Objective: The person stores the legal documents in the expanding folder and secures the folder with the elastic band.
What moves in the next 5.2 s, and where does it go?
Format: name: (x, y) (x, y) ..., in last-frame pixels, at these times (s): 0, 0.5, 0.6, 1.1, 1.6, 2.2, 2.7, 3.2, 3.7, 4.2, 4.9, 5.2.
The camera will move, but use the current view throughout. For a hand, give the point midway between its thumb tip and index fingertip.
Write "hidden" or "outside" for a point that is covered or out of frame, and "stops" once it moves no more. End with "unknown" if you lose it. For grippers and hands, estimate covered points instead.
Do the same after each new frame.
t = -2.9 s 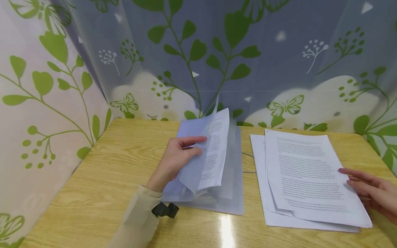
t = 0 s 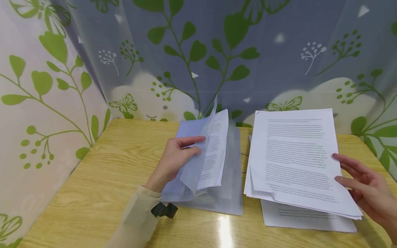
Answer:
printed document stack with curled corner: hidden (285, 157) (283, 157) (277, 158) (267, 156) (260, 153) (254, 152) (248, 152) (244, 153) (238, 154) (236, 157) (235, 157)

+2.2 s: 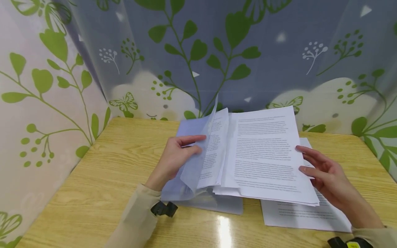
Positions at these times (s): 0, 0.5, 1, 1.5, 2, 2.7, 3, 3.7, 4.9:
printed document stack with curled corner: (261, 153) (255, 152) (249, 152) (244, 153) (239, 154) (236, 156) (235, 156) stops
right hand: (294, 155) (287, 154) (282, 153) (277, 153) (269, 153) (267, 150) (265, 150) (259, 150) (253, 149)

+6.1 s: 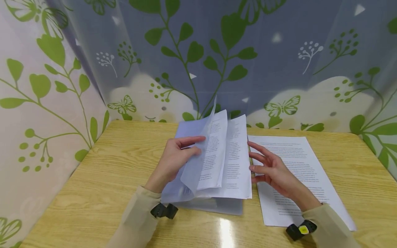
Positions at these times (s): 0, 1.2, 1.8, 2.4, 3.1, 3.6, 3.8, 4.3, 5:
right hand: (246, 152) (240, 152) (236, 152) (232, 152) (229, 154) (227, 153) (227, 153) (233, 152) (250, 152)

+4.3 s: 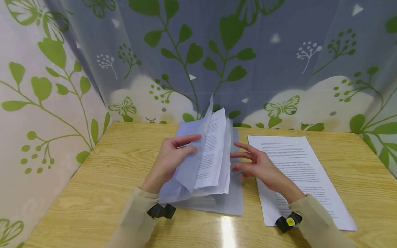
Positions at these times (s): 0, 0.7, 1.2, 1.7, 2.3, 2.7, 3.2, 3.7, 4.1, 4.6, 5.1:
right hand: (233, 152) (250, 152) (268, 155) (282, 159) (301, 162) (307, 164) (316, 172) (316, 176) (314, 176) (313, 177) (315, 171)

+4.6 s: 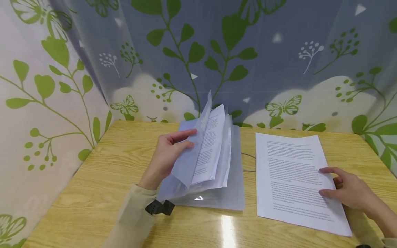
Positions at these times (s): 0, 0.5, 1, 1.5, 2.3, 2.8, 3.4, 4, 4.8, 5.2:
flat printed document stack: (296, 178) (297, 179) (297, 179) (299, 180) (304, 169) (305, 164) (300, 161) (296, 159) (282, 153) (274, 151)
right hand: (314, 177) (316, 171) (317, 172) (319, 173) (329, 167) (332, 163) (331, 161) (326, 158) (312, 152) (303, 149)

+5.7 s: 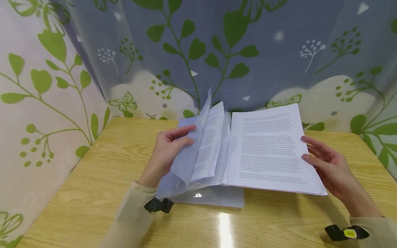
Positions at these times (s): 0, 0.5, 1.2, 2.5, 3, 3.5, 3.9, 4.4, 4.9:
flat printed document stack: (267, 149) (261, 150) (252, 149) (240, 150) (237, 150) (236, 151) (236, 152) stops
right hand: (297, 146) (290, 144) (279, 142) (264, 141) (260, 142) (256, 142) (254, 142) (252, 143) (249, 143)

